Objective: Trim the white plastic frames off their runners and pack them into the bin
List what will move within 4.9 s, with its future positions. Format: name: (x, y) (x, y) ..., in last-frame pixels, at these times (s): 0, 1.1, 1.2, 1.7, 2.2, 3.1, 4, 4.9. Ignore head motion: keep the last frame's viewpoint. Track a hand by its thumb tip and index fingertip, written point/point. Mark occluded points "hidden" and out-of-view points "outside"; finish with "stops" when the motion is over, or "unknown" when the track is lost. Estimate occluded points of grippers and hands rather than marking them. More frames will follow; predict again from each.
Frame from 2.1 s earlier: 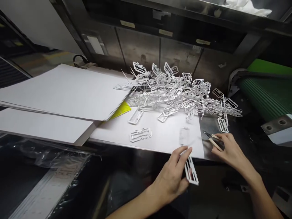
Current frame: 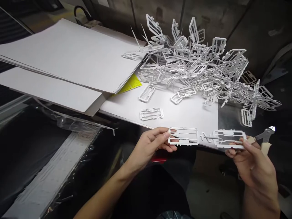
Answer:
beige-handled cutters: (264, 140) (266, 147) (267, 148) (257, 147) (229, 145) (234, 156) (231, 156) (230, 148)
white plastic frame: (183, 136) (171, 133) (171, 133) (168, 127) (191, 122) (195, 134) (197, 140) (206, 137)
white plastic frame: (230, 139) (220, 145) (219, 144) (215, 149) (208, 170) (229, 117) (243, 132) (243, 130)
white plastic runner: (207, 137) (195, 140) (195, 140) (191, 138) (201, 141) (217, 124) (225, 137) (231, 133)
left hand: (173, 134)/(175, 134) (162, 129)/(161, 130) (161, 129)/(160, 130) (159, 120)/(157, 123) (182, 108)/(182, 114) (187, 137)/(185, 131) (187, 139)/(186, 133) (196, 137)/(191, 132)
right hand: (242, 139)/(242, 142) (239, 150)/(238, 149) (239, 150)/(238, 149) (238, 151)/(231, 149) (205, 152)/(209, 150) (236, 156)/(220, 151) (220, 157)/(215, 150) (225, 151)/(218, 150)

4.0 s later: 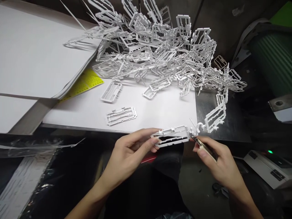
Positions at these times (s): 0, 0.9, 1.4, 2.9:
beige-handled cutters: (203, 147) (204, 137) (205, 131) (171, 114)
white plastic frame: (171, 136) (180, 130) (182, 123) (159, 141)
white plastic frame: (215, 117) (216, 116) (203, 110) (201, 109)
white plastic runner: (198, 127) (203, 122) hidden (199, 122)
left hand: (159, 138)/(159, 131) (168, 133)/(165, 128) (169, 125)/(167, 122) (136, 150)/(143, 160)
right hand: (196, 148)/(192, 141) (201, 140)/(196, 140) (204, 131)/(197, 136) (201, 125)/(204, 122)

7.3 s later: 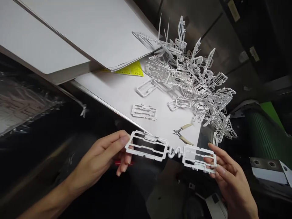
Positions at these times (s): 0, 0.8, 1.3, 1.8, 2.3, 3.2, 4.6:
beige-handled cutters: (182, 133) (182, 133) (185, 132) (214, 147) (210, 155) (200, 174) (209, 152)
white plastic frame: (147, 146) (140, 151) (143, 146) (146, 148) (159, 152) (176, 158) (164, 132)
white plastic frame: (200, 159) (194, 151) (194, 142) (197, 151) (202, 156) (228, 154) (194, 130)
white plastic runner: (175, 152) (169, 150) (171, 144) (173, 149) (181, 156) (201, 155) (181, 132)
left hand: (133, 137)/(128, 154) (134, 144)/(140, 136) (132, 138)/(142, 135) (139, 138)/(144, 135) (149, 136)/(159, 159) (165, 162)/(169, 148) (159, 138)/(164, 125)
right hand: (215, 162)/(211, 146) (197, 145)/(197, 134) (188, 143)/(186, 128) (205, 149)/(203, 148) unknown

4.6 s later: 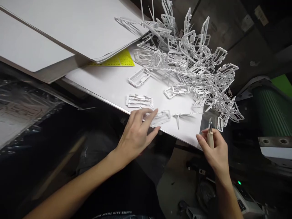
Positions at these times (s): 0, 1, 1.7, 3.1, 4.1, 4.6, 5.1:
beige-handled cutters: (210, 135) (214, 118) (202, 153) (198, 144) (211, 136) (210, 138) (210, 138)
white plastic frame: (159, 118) hidden (156, 117) (156, 117) (166, 122) (170, 131) (175, 143)
white plastic frame: (192, 114) (186, 125) (163, 131) (174, 136) (164, 122) (166, 131) (169, 142)
white plastic runner: (177, 117) (188, 147) (191, 126) (195, 129) hidden hidden hidden
left hand: (156, 125)/(159, 111) (170, 130)/(169, 109) (158, 130)/(153, 127) (165, 142)/(169, 127) (164, 129)/(166, 117) unknown
right hand: (196, 134)/(200, 135) (191, 126)/(198, 122) (193, 153)/(191, 147) (194, 146)/(190, 148) (198, 131)/(195, 127) unknown

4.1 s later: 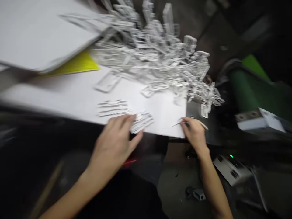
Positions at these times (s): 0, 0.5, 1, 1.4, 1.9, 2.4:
white plastic frame: (142, 122) (148, 131) (154, 141) (141, 148) (156, 136) (153, 135)
white plastic frame: (142, 122) (147, 131) (152, 141) (140, 148) (128, 136) (126, 139)

